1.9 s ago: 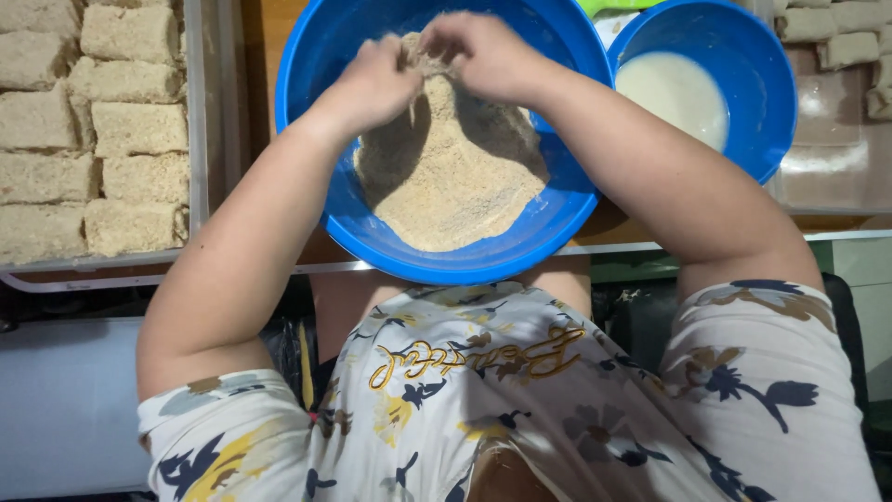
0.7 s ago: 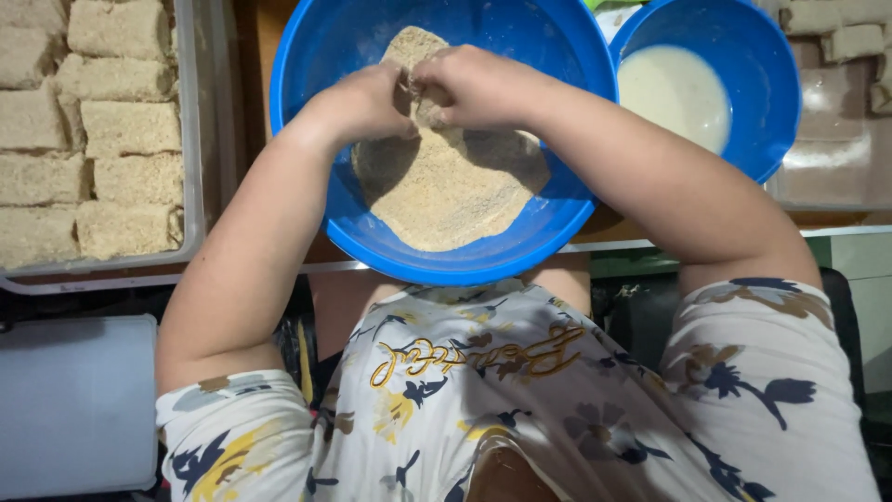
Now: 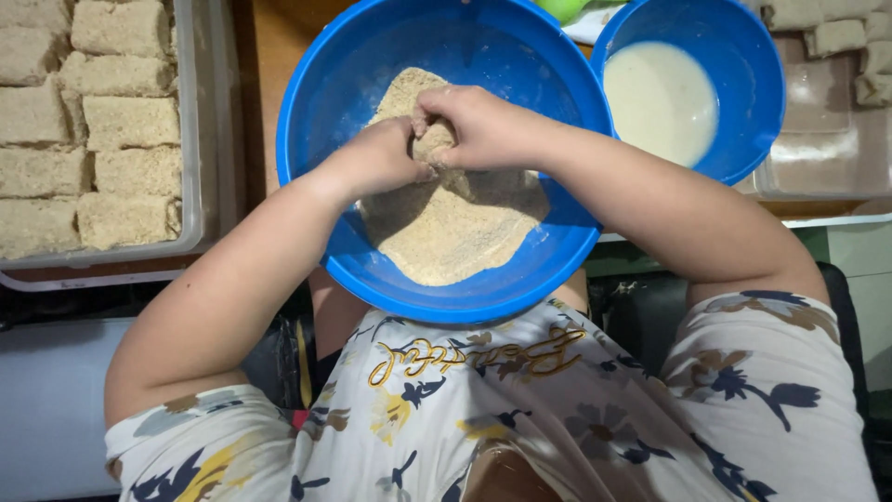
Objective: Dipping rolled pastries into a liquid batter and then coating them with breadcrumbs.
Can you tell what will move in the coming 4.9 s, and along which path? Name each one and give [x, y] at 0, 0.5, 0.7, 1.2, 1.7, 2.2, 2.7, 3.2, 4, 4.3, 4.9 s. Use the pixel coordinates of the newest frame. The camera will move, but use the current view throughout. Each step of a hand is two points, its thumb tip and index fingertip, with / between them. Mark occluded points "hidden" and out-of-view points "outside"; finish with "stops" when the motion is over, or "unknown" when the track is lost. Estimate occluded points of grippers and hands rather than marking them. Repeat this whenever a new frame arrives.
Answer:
rolled pastry: [433, 141] [441, 139] [448, 141] [444, 155] [447, 165] [461, 156] stops
left hand: [431, 176]/[418, 144] [426, 166]/[411, 144] [427, 176]/[411, 144] [419, 186]/[402, 133] [413, 216]/[401, 128] [403, 222]/[390, 206] [423, 260]/[424, 245] [443, 142]/[434, 143] [450, 121]/[455, 148] [442, 136]/[452, 127] [422, 171]/[427, 184]
right hand: [432, 161]/[425, 129] [443, 163]/[425, 129] [456, 151]/[438, 125] [438, 164]/[427, 146] [443, 157]/[439, 117] [499, 240]/[502, 189] [487, 245]/[471, 239] [467, 125]/[465, 130] [478, 138]/[448, 118] [485, 135]/[453, 112] [451, 109]/[443, 140]

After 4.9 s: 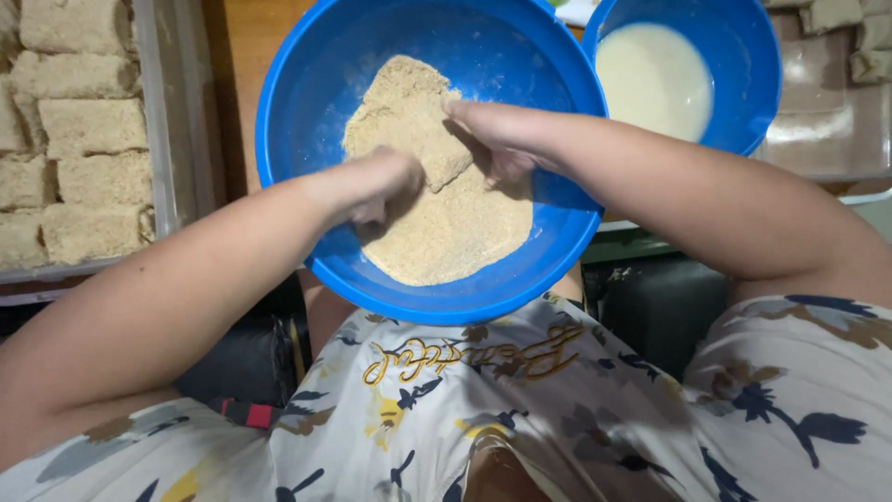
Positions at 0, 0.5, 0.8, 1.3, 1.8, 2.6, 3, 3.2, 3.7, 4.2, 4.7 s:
rolled pastry: [446, 163] [446, 163] [446, 163] [446, 163] [446, 163] [446, 163] [446, 163] [447, 161] [450, 166] [466, 162] [449, 156]
left hand: [415, 171]/[421, 183] [394, 99]/[380, 109] [412, 96]/[384, 114] [424, 118]/[429, 110] [437, 155]/[439, 143] [393, 110]/[393, 122] [404, 113]/[417, 127] [431, 122]/[447, 149] [417, 115]/[425, 141] [440, 142]/[420, 137] [403, 162]/[391, 152]
right hand: [443, 106]/[436, 138] [450, 71]/[448, 86] [406, 68]/[404, 95] [455, 111]/[444, 104] [468, 105]/[457, 105] [457, 105]/[460, 113] [454, 115]/[462, 106] [444, 146]/[445, 152] [447, 122]/[445, 131] [488, 187]/[465, 157] [457, 172]/[422, 131]

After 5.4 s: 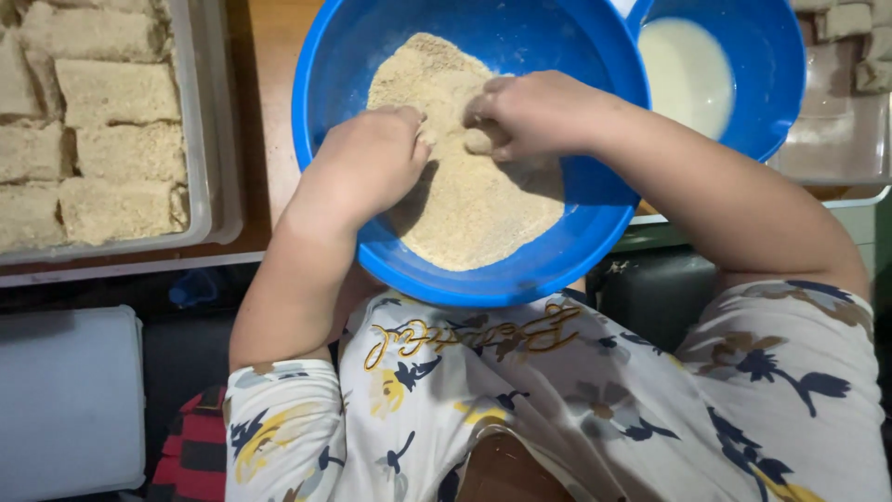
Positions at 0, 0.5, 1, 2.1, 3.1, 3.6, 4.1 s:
rolled pastry: [478, 139] [471, 138] [476, 137] [485, 134] [503, 85] [486, 87] [488, 94]
left hand: [425, 140]/[415, 135] [447, 141]/[431, 132] [432, 140]/[432, 138] [443, 145]/[429, 138] [489, 95]/[500, 58] [474, 90]/[486, 65] [476, 108]/[489, 79]
right hand: [492, 155]/[471, 120] [489, 161]/[453, 111] [495, 142]/[470, 108] [495, 151]/[474, 120] [522, 99]/[507, 41] [515, 83]/[499, 58] [510, 90]/[495, 64]

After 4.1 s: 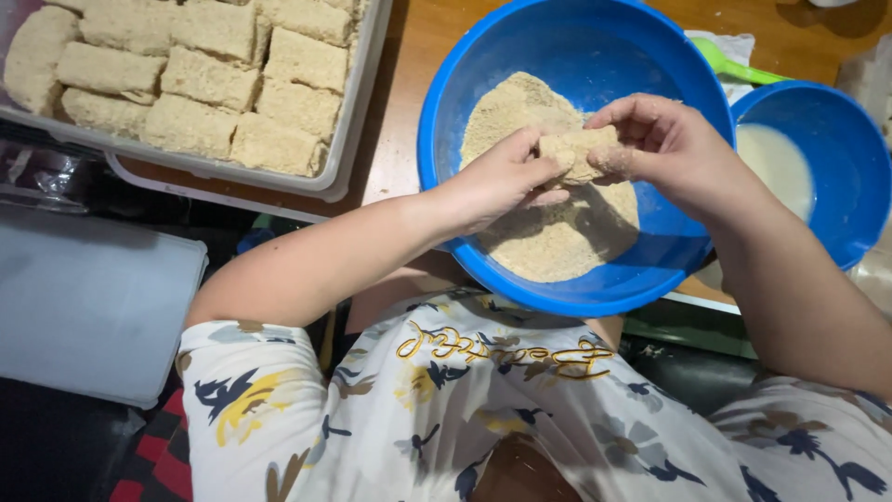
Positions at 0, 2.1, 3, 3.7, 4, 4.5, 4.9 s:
right hand: [600, 156]/[592, 130] [478, 138]/[468, 140] outside [635, 192]/[643, 188] [646, 233]/[633, 209] [645, 241]/[629, 217] [637, 240]/[629, 222]

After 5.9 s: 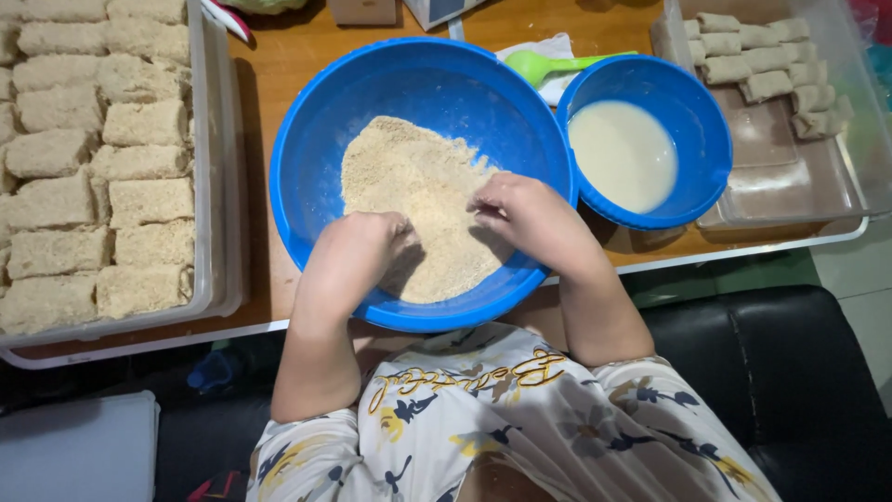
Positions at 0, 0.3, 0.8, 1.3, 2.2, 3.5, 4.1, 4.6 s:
left hand: [410, 239]/[408, 236] [402, 226]/[400, 222] [399, 229]/[421, 202] [404, 239]/[413, 231] [405, 239]/[411, 229] [400, 238]/[405, 226] [390, 239]/[407, 226] [391, 244]/[420, 216]
right hand: [477, 224]/[468, 205] [495, 210]/[464, 193] [477, 219]/[467, 201] [495, 210]/[462, 184] [479, 223]/[466, 201] [493, 217]/[461, 197] [482, 224]/[469, 201] [486, 219]/[469, 190]

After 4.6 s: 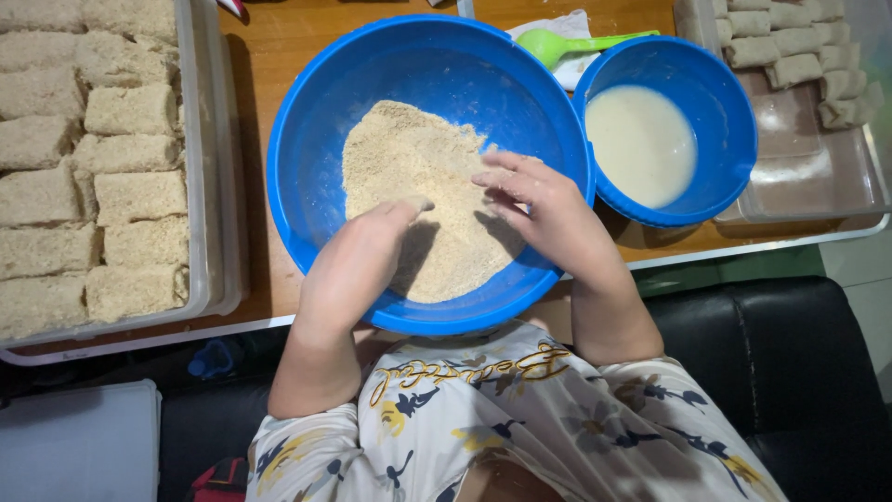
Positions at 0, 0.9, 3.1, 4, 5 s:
rolled pastry: hidden hidden [885, 124] [621, 171] [627, 187]
left hand: [392, 235]/[423, 205] [398, 199]/[410, 172] [552, 265]/[567, 202] [610, 200]/[614, 177] [614, 199]/[608, 184]
right hand: [492, 208]/[475, 178] [504, 203]/[471, 183] [823, 109]/[816, 80] [625, 175]/[621, 148] [636, 204]/[643, 170]

